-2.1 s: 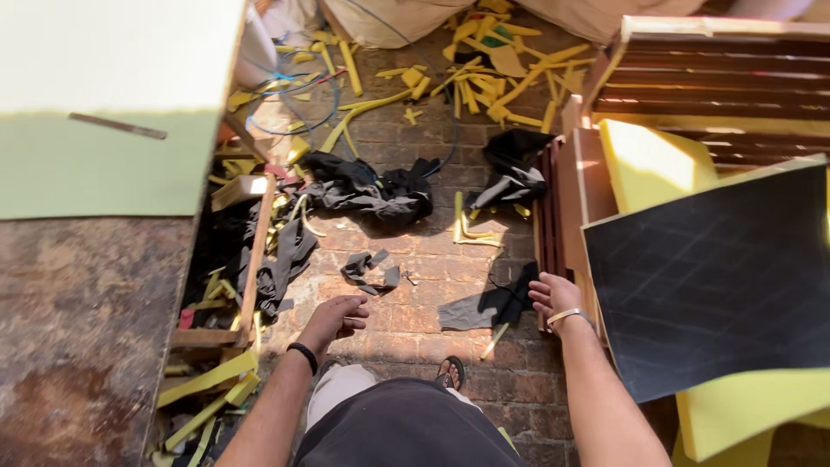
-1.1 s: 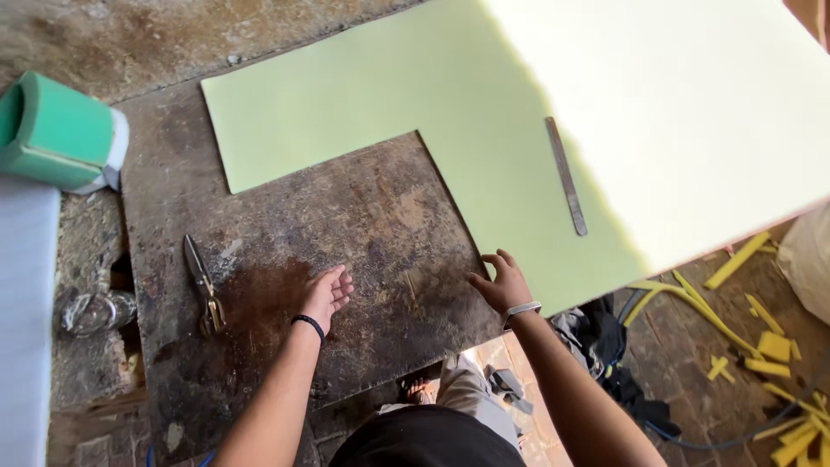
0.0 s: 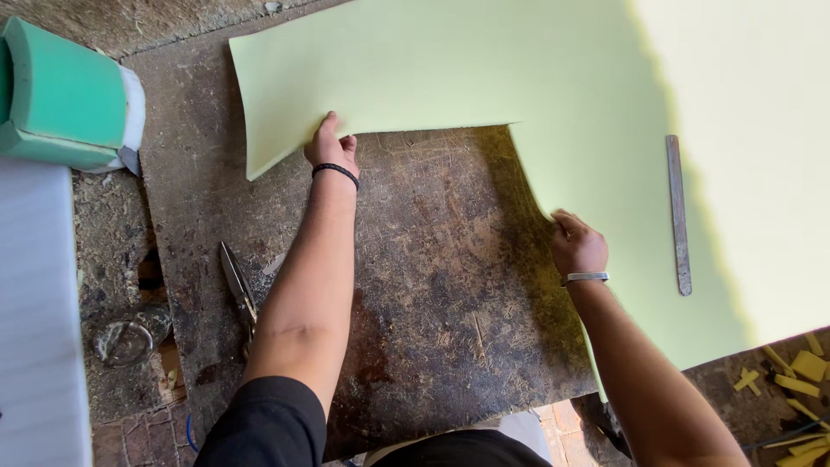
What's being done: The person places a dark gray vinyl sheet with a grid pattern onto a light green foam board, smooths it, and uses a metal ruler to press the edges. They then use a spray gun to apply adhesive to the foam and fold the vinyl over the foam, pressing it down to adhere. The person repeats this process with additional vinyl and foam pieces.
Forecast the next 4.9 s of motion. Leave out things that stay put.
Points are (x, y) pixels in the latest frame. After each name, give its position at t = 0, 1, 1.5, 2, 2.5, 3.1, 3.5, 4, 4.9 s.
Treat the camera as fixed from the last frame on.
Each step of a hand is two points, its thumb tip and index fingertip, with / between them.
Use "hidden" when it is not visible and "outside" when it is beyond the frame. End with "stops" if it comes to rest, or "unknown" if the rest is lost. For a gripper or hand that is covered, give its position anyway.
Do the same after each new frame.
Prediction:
large light green foam sheet: (584, 117) (420, 17) stops
metal ruler: (678, 214) (463, 273) (492, 316) (329, 321) (287, 321) stops
left hand: (327, 111)/(326, 116) (267, 315)/(264, 303) (333, 429)/(332, 414) outside outside outside outside outside outside
right hand: (556, 222)/(551, 214) (454, 299)/(472, 278) (478, 335)/(495, 310) (359, 324)/(373, 299) (110, 456)/(116, 438) outside/(55, 442) outside/(7, 348) outside outside

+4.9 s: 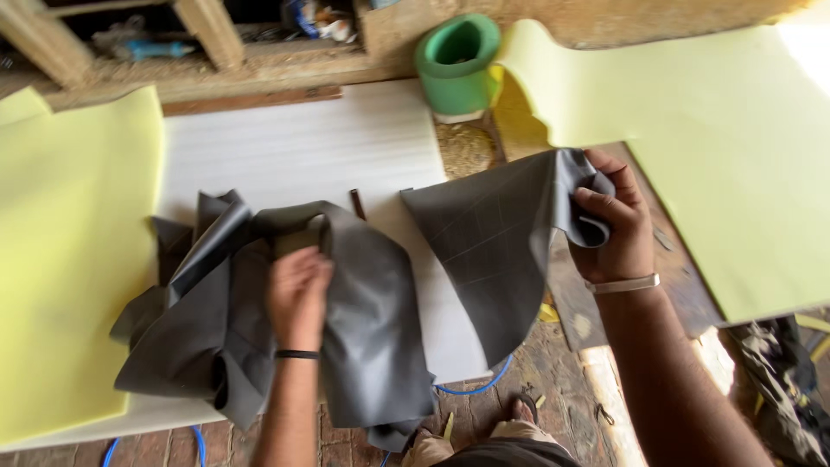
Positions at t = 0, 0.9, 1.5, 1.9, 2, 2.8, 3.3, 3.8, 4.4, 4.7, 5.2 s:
dark gray vinyl sheet with grid pattern: (499, 240) outside outside outside (789, 154) (705, 227) (709, 219) (687, 222) (688, 220) (683, 219) (703, 210)
left hand: (329, 272)/(309, 255) outside (781, 6)/outside (690, 190)/(703, 183) (668, 224)/(685, 213) (601, 291)/(585, 287) (604, 296)/(595, 295) (608, 305)/(594, 298) (653, 221)/(635, 194) (617, 170)/(599, 151) (612, 168)/(595, 147)
right hand: (577, 192)/(584, 154) (812, 400)/(797, 392) outside outside outside (781, 269)/(770, 268) (792, 268)/(785, 269) (757, 278)/(754, 279) (729, 189)/(733, 182) (711, 153)/(718, 146) (666, 179)/(661, 162)

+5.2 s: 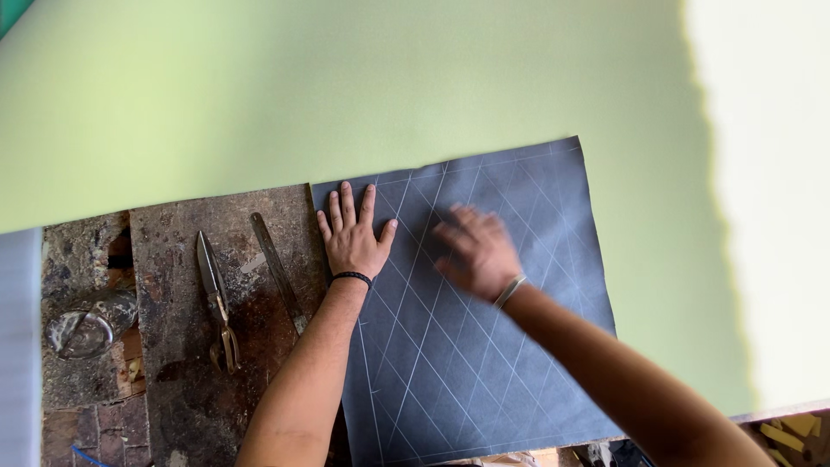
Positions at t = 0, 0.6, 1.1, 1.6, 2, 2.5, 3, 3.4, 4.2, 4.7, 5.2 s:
metal ruler: (280, 276) (280, 276) (280, 276) (311, 306) (307, 295) (408, 185) (415, 186) (403, 191) (400, 187) (392, 192) (460, 179)
left hand: (393, 220)/(369, 184) (391, 220)/(363, 184) (502, 403)/(488, 358) (363, 386)/(336, 382) (351, 352)/(344, 358) (404, 262)/(385, 237) (402, 234)/(355, 210) (397, 235)/(350, 211) (394, 235)/(345, 210) stops
right hand: (456, 251)/(456, 218) (497, 279)/(517, 232) (557, 413)/(583, 367) (546, 397)/(546, 373) (434, 368)/(430, 349) (462, 223)/(463, 222) (467, 169)/(462, 170) (451, 172)/(449, 173) (452, 170)/(449, 170) (445, 170)/(442, 170) (508, 160)/(500, 165)

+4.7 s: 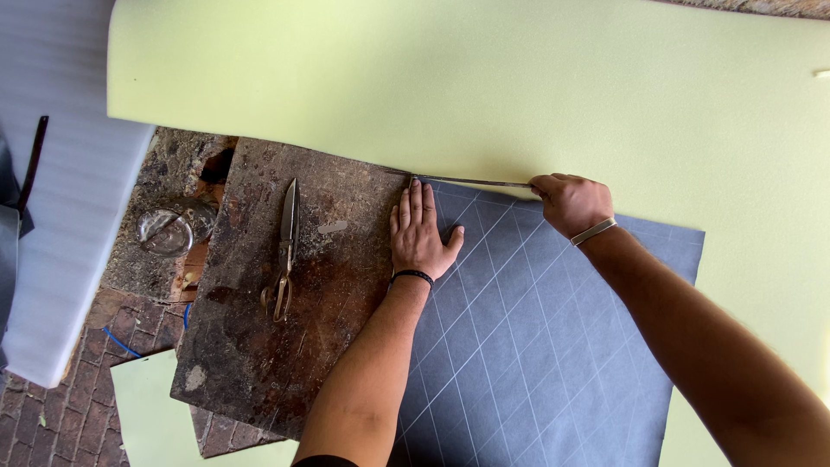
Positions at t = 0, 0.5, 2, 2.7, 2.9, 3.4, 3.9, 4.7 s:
metal ruler: (473, 182) (548, 197) (768, 309) (706, 318) (701, 303) (670, 418) outside outside
dark gray vinyl sheet with grid pattern: (542, 337) (542, 337) (542, 337) (542, 337) (542, 337) (542, 337) (542, 337) (472, 324)
left hand: (458, 226)/(423, 184) (455, 224)/(421, 182) (688, 276)/(695, 229) (677, 263)/(694, 221) (675, 261)/(692, 219) (581, 385)/(595, 346) (478, 434)/(484, 397) (349, 373)/(336, 364)
right hand: (538, 186)/(534, 184) (607, 203)/(595, 203) (716, 368)/(727, 359) (668, 368)/(684, 347) (665, 366)/(677, 347) outside/(648, 454) outside outside

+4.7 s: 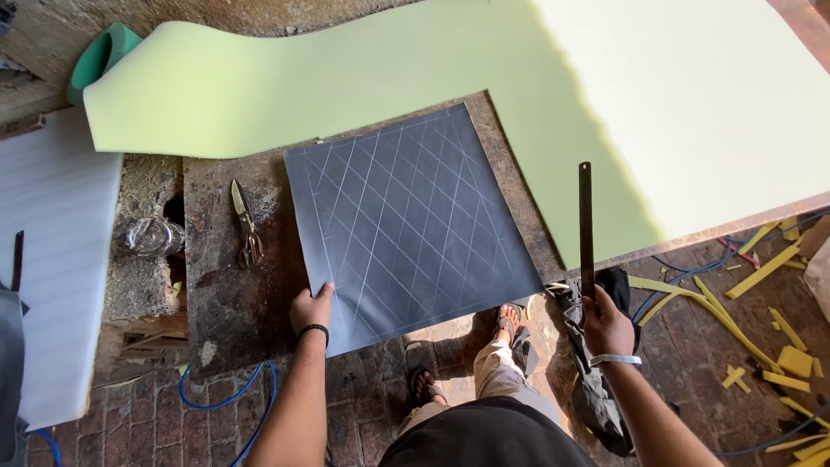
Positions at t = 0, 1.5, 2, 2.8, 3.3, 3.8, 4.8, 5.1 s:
metal ruler: (586, 236) (575, 176) stops
dark gray vinyl sheet with grid pattern: (405, 221) (477, 204) stops
metal spray gun: (156, 236) (156, 236) (156, 236) (71, 201) (256, 214) (400, 153) (355, 168) (372, 272)
blue air hose: (263, 415) (263, 415) (263, 415) (263, 415) (263, 415) (423, 397) (417, 413) (449, 428)
left hand: (331, 283)/(320, 290) (383, 330)/(378, 326) (217, 272)/(165, 282) (119, 212)/(18, 167) (263, 202)/(163, 167) (454, 367)/(454, 373) (423, 408)/(408, 413) (452, 430)/(429, 425)
right hand: (585, 298)/(590, 286) (456, 236)/(455, 223) (340, 270)/(337, 246) (311, 283)/(319, 246) (295, 273)/(307, 232) (403, 198)/(403, 189) (374, 211)/(377, 209) (405, 297)/(396, 290)

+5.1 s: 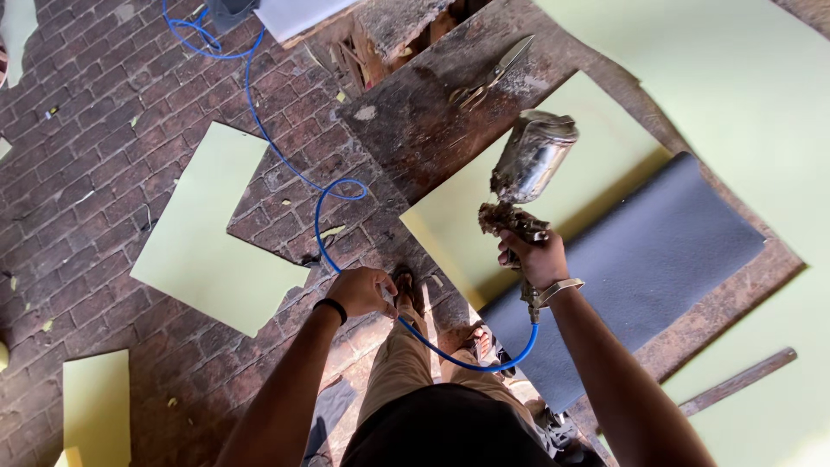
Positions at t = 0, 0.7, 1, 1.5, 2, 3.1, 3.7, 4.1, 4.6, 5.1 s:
dark gray vinyl sheet with grid pattern: (629, 266) (629, 266) (629, 266) (629, 266) (629, 266) (615, 280) (645, 282) (600, 277) (608, 245) (628, 237)
metal spray gun: (525, 188) (638, 199) (643, 188) (581, 92) outside outside stops
blue air hose: (396, 315) (417, 304) (422, 302) (363, 215) (296, 158) stops
left hand: (396, 318)/(390, 295) (421, 312)/(418, 288) (429, 312)/(425, 287) (431, 192)/(433, 164) (413, 40)/(412, 38) (512, 193)/(525, 178) (607, 336)/(625, 284) (489, 233)/(502, 224) (532, 239)/(538, 201) (600, 209)/(616, 183)
right hand: (505, 232)/(507, 220) (579, 248)/(591, 229) (595, 235)/(611, 221) (519, 128)/(545, 114) (459, 68)/(463, 66) (636, 320)/(645, 331) (638, 282)/(639, 283) (665, 231)/(651, 226) (588, 169)/(579, 174) (591, 132)/(581, 135)

